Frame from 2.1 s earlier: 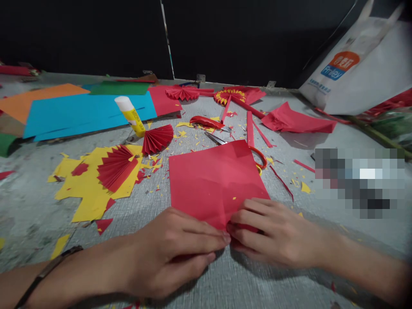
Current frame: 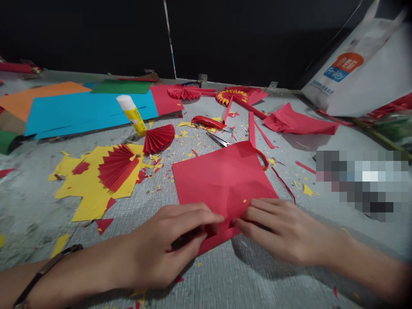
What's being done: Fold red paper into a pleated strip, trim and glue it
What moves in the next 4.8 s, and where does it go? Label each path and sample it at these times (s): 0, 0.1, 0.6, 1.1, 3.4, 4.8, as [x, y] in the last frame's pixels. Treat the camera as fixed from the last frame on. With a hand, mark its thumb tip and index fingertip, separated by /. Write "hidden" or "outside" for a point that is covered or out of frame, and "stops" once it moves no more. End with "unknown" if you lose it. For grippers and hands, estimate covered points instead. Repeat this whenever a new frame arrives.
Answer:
flat red paper sheet: [224, 187] [225, 188] [223, 191] [220, 196] [217, 201] [205, 209]
left hand: [201, 235]/[227, 227] [203, 237]/[227, 235] [206, 234]/[226, 247] [211, 262]/[221, 265] unknown
right hand: [248, 231]/[238, 229] [249, 228]/[239, 228] [245, 239]/[239, 242] [244, 276]/[226, 270] [241, 299]/[218, 276] [262, 251]/[258, 253]

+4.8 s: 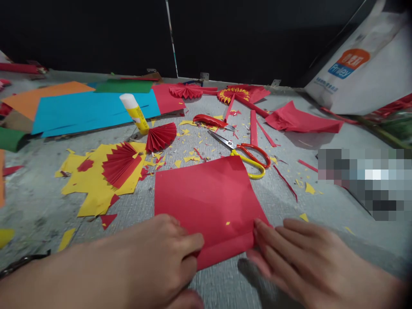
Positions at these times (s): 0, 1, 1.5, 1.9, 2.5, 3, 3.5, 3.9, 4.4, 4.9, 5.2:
left hand: [199, 291]/[181, 286] [212, 292]/[228, 283] [209, 301]/[228, 289] [209, 297]/[229, 285] outside/[232, 285] outside/[228, 286] outside/[229, 286] outside/[229, 286] outside/[229, 287] outside/[231, 275] [208, 304]/[233, 276]
right hand: [263, 247]/[259, 249] [245, 224]/[223, 217] [241, 238]/[218, 210] [266, 247]/[224, 212] [240, 263]/[217, 216] [250, 265]/[220, 214] [284, 244]/[244, 206] [254, 238]/[235, 228] [256, 245]/[228, 214] [267, 251]/[233, 228] [239, 267]/[231, 238]

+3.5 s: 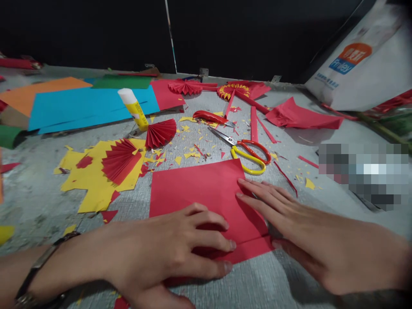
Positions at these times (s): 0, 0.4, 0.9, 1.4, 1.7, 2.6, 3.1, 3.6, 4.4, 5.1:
left hand: outside/[230, 279] [198, 304]/[230, 279] outside/[230, 280] outside/[231, 269] [210, 297]/[234, 269] [207, 301]/[246, 249] [211, 297]/[239, 247] [211, 279]/[243, 268] outside/[165, 304] [187, 304]/[164, 288]
right hand: [284, 238]/[245, 202] [254, 232]/[235, 223] [255, 240]/[228, 210] [267, 245]/[233, 223] [239, 261]/[231, 233] [251, 268]/[235, 235] [250, 267]/[235, 236] [251, 266]/[235, 237] [249, 273]/[239, 242] [249, 271]/[237, 253]

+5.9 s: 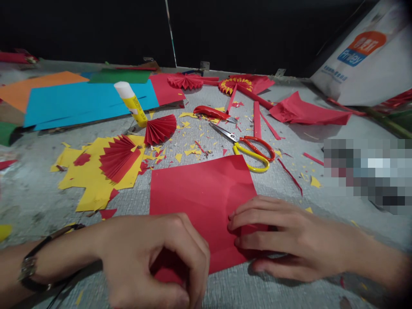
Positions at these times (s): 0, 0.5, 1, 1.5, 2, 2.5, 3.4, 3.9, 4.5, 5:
left hand: outside [171, 308]/[152, 279] outside/[151, 281] outside/[151, 289] outside/[152, 289] outside/[149, 301] outside/[148, 287] outside/[153, 288] outside/[165, 308] outside/[149, 287]
right hand: [253, 275]/[240, 252] [253, 273]/[241, 253] [253, 273]/[241, 254] [249, 308]/[227, 283] outside/[227, 280] outside/[225, 281] outside/[243, 279] outside/[230, 283] outside/[231, 280] outside/[233, 277]

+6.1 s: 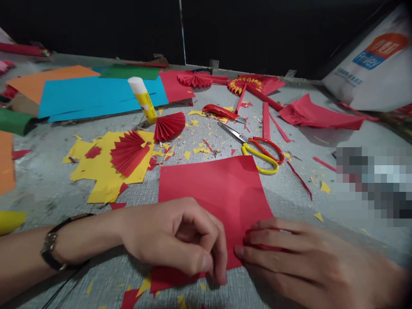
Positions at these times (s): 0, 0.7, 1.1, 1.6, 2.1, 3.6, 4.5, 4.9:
flat red paper sheet: [214, 206] [214, 206] [214, 206] [215, 207] [214, 208] [214, 208] [217, 190] [217, 191]
left hand: [223, 280]/[184, 266] [210, 293]/[195, 281] [212, 284]/[197, 282] [195, 281]/[211, 300] [197, 280]/[213, 301] [198, 283]/[211, 300] [217, 250]/[220, 255] [211, 235]/[217, 254]
right hand: [281, 308]/[243, 275] [281, 306]/[243, 275] [279, 299]/[242, 274] [290, 281]/[266, 278] [280, 305]/[265, 297] [262, 269]/[279, 273] [271, 253]/[246, 243] [274, 244]/[247, 235]

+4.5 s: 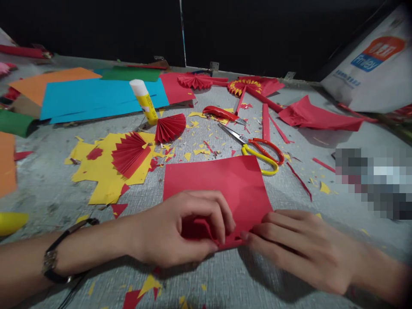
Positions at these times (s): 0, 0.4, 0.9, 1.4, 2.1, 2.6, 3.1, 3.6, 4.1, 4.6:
flat red paper sheet: [218, 191] [217, 191] [218, 192] [217, 193] [224, 198] [229, 205] stops
left hand: [218, 251]/[222, 255] [212, 235]/[218, 254] [206, 232]/[216, 254] [205, 232]/[214, 257] [211, 235]/[233, 261] [213, 270]/[231, 284] [216, 290]/[233, 289] [194, 274]/[249, 285] [186, 262]/[218, 291] [203, 273]/[220, 281]
right hand: [272, 253]/[246, 243] [274, 244]/[248, 236] [266, 245]/[248, 240] [253, 246]/[245, 238] [259, 257]/[251, 247] [261, 251]/[249, 252] [260, 253]/[253, 261] [254, 262]/[245, 258] [256, 260]/[244, 255] [257, 260]/[247, 258]

